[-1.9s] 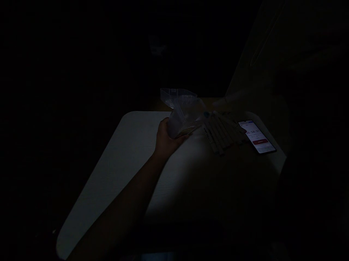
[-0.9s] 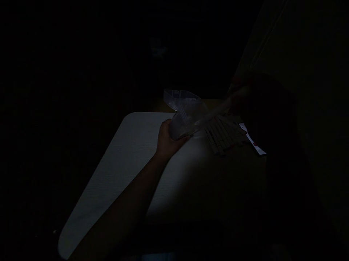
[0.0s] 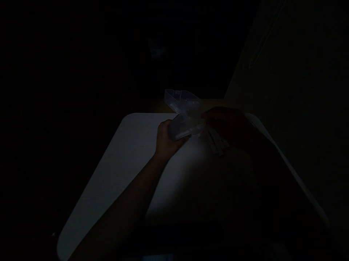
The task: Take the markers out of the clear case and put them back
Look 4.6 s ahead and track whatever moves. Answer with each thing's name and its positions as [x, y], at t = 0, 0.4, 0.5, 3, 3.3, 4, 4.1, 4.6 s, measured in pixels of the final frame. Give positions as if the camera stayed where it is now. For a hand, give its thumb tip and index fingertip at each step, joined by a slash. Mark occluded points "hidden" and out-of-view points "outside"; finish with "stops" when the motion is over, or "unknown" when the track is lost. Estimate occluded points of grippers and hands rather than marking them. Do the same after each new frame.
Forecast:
right hand: [208, 116]/[198, 120] [224, 123]/[221, 121] [224, 125]/[221, 125] unknown

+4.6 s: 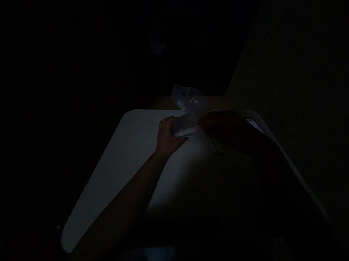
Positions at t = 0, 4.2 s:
right hand: [202, 126]/[200, 132] [209, 129]/[207, 126]

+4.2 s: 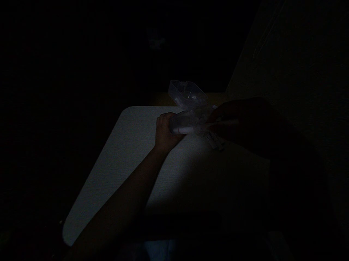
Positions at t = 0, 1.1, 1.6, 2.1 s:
white marker: [208, 126] [191, 129] [188, 130] [186, 131]
right hand: [209, 125]/[207, 123] [206, 129]/[199, 132] [203, 129]/[198, 132] [200, 131]/[199, 136]

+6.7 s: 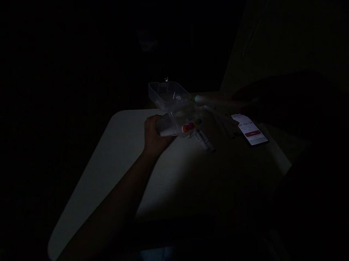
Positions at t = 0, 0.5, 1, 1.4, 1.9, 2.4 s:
white marker with green cap: hidden hidden [196, 119] [192, 118] [180, 121] [179, 121]

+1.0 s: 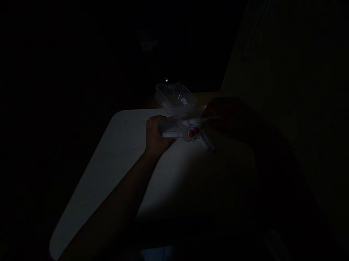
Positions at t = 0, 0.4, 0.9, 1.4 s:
white marker with green cap: [201, 120] [197, 120] [186, 122] [184, 122]
right hand: [208, 118]/[198, 117] [204, 119]/[196, 120] [201, 121]/[189, 121] [200, 121]/[189, 121]

